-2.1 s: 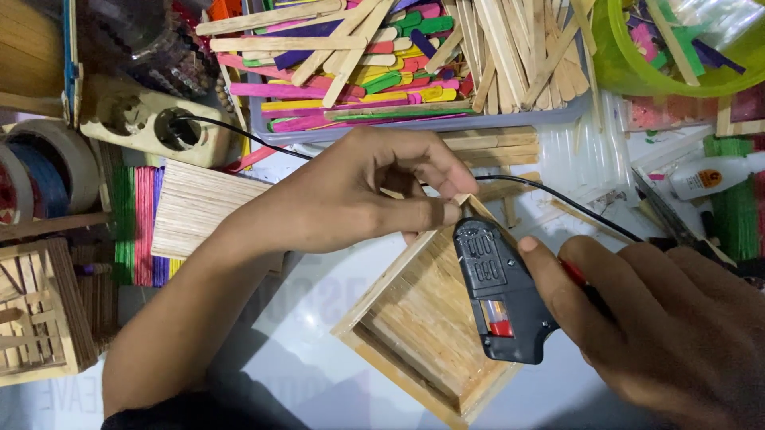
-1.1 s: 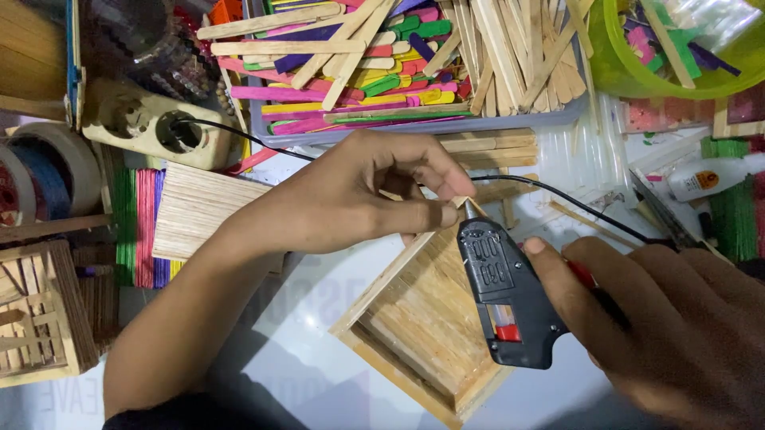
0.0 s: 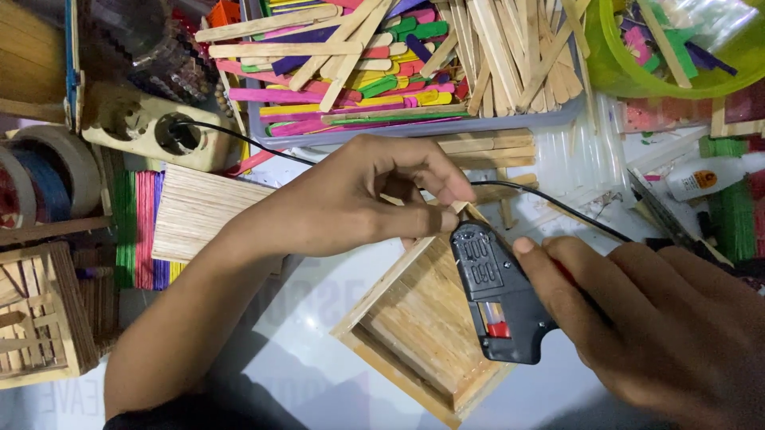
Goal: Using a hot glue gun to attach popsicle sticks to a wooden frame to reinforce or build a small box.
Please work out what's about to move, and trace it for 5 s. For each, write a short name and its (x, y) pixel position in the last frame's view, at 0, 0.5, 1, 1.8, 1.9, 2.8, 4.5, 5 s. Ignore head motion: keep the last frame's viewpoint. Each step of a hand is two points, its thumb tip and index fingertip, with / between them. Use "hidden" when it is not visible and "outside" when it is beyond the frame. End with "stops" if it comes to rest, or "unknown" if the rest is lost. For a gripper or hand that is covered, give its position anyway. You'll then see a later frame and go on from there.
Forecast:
black hot glue gun: (500, 289) (504, 293) (510, 301) (508, 295) (508, 293) (543, 309) (470, 292) (470, 292)
shallow popsicle-stick box: (435, 317) (435, 317) (434, 314) (425, 309) (425, 307) (433, 302) (530, 263) (492, 203)
left hand: (454, 221)/(470, 202) (455, 223)/(469, 203) (453, 222)/(467, 201) (445, 224)/(460, 185) (446, 226)/(462, 188) (447, 222)/(464, 198) (507, 255)/(521, 216) (436, 154)/(434, 112)
right hand: (556, 294)/(522, 243) (576, 311)/(528, 248) (584, 311)/(535, 251) (586, 304)/(530, 248) (586, 305)/(532, 249) (595, 319)/(570, 250) (493, 274)/(501, 236) unknown

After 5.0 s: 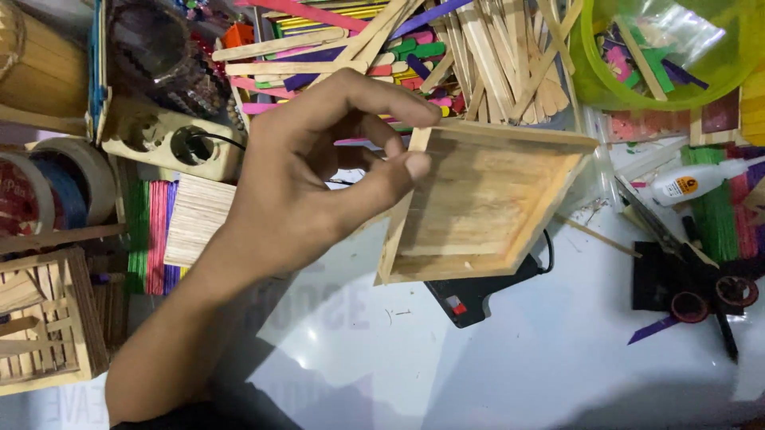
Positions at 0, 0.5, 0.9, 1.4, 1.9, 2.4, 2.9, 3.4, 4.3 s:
shallow popsicle-stick box: (476, 201) (515, 240) (524, 255) (531, 287) (525, 326) (553, 312) (546, 306) (538, 306) (550, 307)
left hand: (425, 158)/(422, 121) (459, 243)/(471, 202) (502, 289)/(516, 250) (363, 160)/(358, 149) (156, 115)/(126, 157) (523, 390)/(563, 366) (519, 375)/(541, 366) outside/(59, 216) (516, 382)/(554, 363)

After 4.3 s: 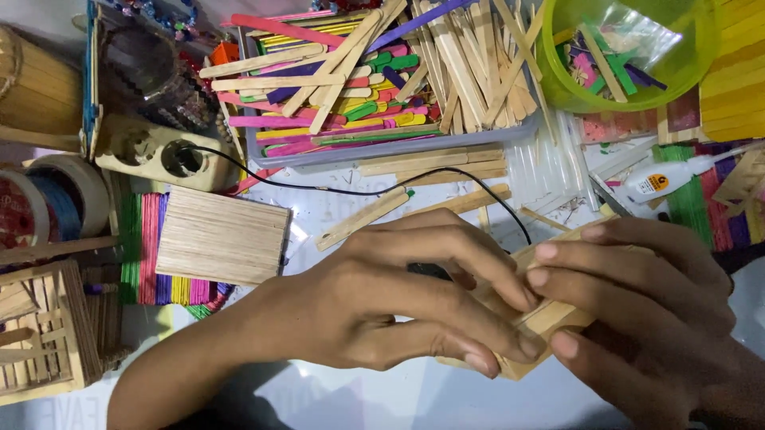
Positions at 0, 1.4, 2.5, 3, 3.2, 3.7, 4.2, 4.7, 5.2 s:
shallow popsicle-stick box: (521, 299) (520, 304) (513, 308) (513, 298) (509, 292) (501, 278) (499, 277) (492, 309) (469, 240)
left hand: (488, 368)/(521, 349) (480, 362)/(504, 349) (474, 354)/(494, 339) (460, 322)/(475, 300) (458, 306)/(464, 288) (429, 297)/(435, 220) (490, 344)/(504, 252) (502, 376)/(530, 281) (403, 215)/(425, 111)
right hand: (548, 341)/(556, 341) (560, 338)/(545, 343) (545, 319)/(519, 293) (540, 308)/(544, 298) (537, 294)/(532, 286) (525, 285)/(535, 282) (516, 319)/(563, 303) (551, 353)/(529, 333) unknown

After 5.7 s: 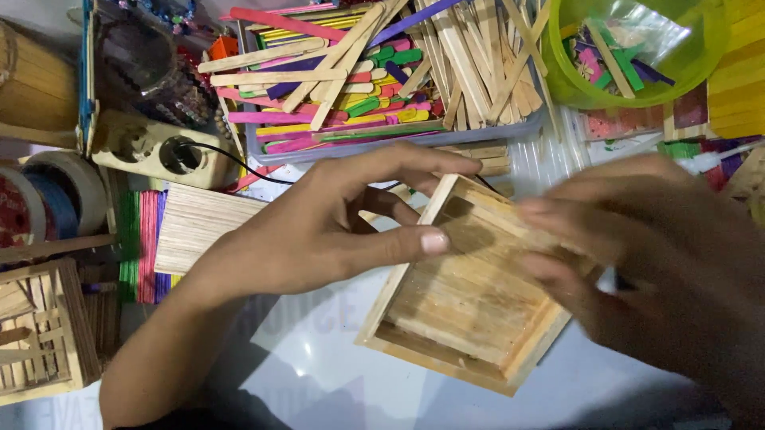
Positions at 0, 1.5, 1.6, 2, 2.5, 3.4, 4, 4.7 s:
shallow popsicle-stick box: (480, 284) (495, 255) (494, 269) (488, 288) (478, 297) (473, 308) (472, 315) (476, 276)
left hand: (440, 241)/(472, 171) (413, 211)/(445, 142) (423, 218)/(459, 151) (436, 195)/(477, 159) (431, 177)/(457, 171) (428, 182)/(437, 183) (426, 184)/(435, 186) (452, 220)/(466, 183)

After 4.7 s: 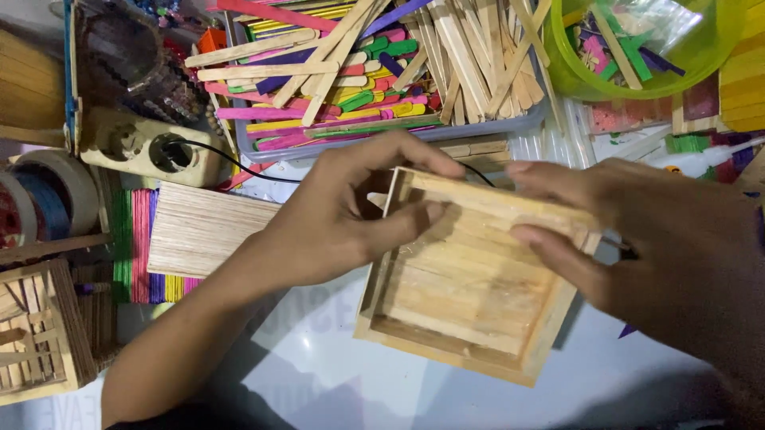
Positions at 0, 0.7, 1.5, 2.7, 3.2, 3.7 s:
shallow popsicle-stick box: (473, 275) (492, 305) (487, 312) (498, 290) (515, 313) (510, 318)
left hand: (448, 217)/(462, 178) (451, 239)/(476, 212) (450, 240)/(490, 205) (456, 260)/(487, 223) (467, 274)/(499, 233) (467, 260)/(493, 229)
right hand: (526, 232)/(516, 166) (521, 225)/(525, 188) (510, 224)/(495, 215) (514, 245)/(504, 204) (507, 242)/(519, 206) (499, 244)/(516, 211)

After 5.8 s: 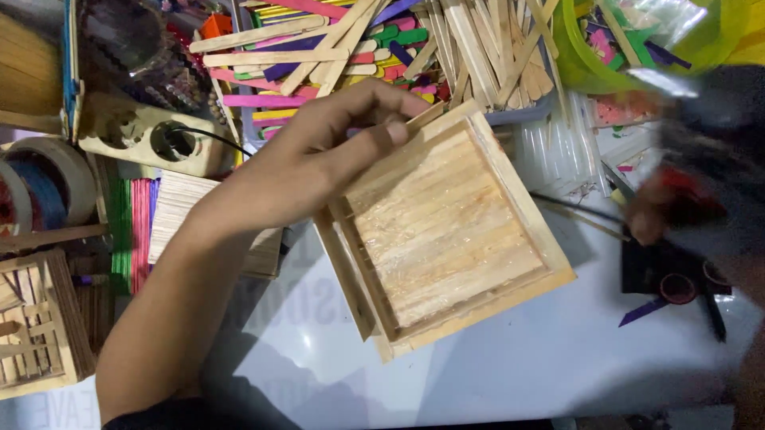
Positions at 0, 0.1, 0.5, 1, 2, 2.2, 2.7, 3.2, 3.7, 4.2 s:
black hot glue gun: hidden (705, 122) (711, 124) (624, 200) (588, 239) (570, 242) (546, 261) (532, 268) (541, 269) (553, 269)
shallow popsicle-stick box: (440, 232) (448, 241) (450, 243) (467, 239) (464, 257) (462, 261) (459, 270) stops
left hand: (397, 132)/(426, 118) (406, 133)/(435, 132) (400, 134)/(430, 136) (438, 169)/(476, 153) (436, 199)/(479, 163) (440, 204)/(483, 166) (432, 213)/(486, 174) (429, 219)/(487, 185) stops

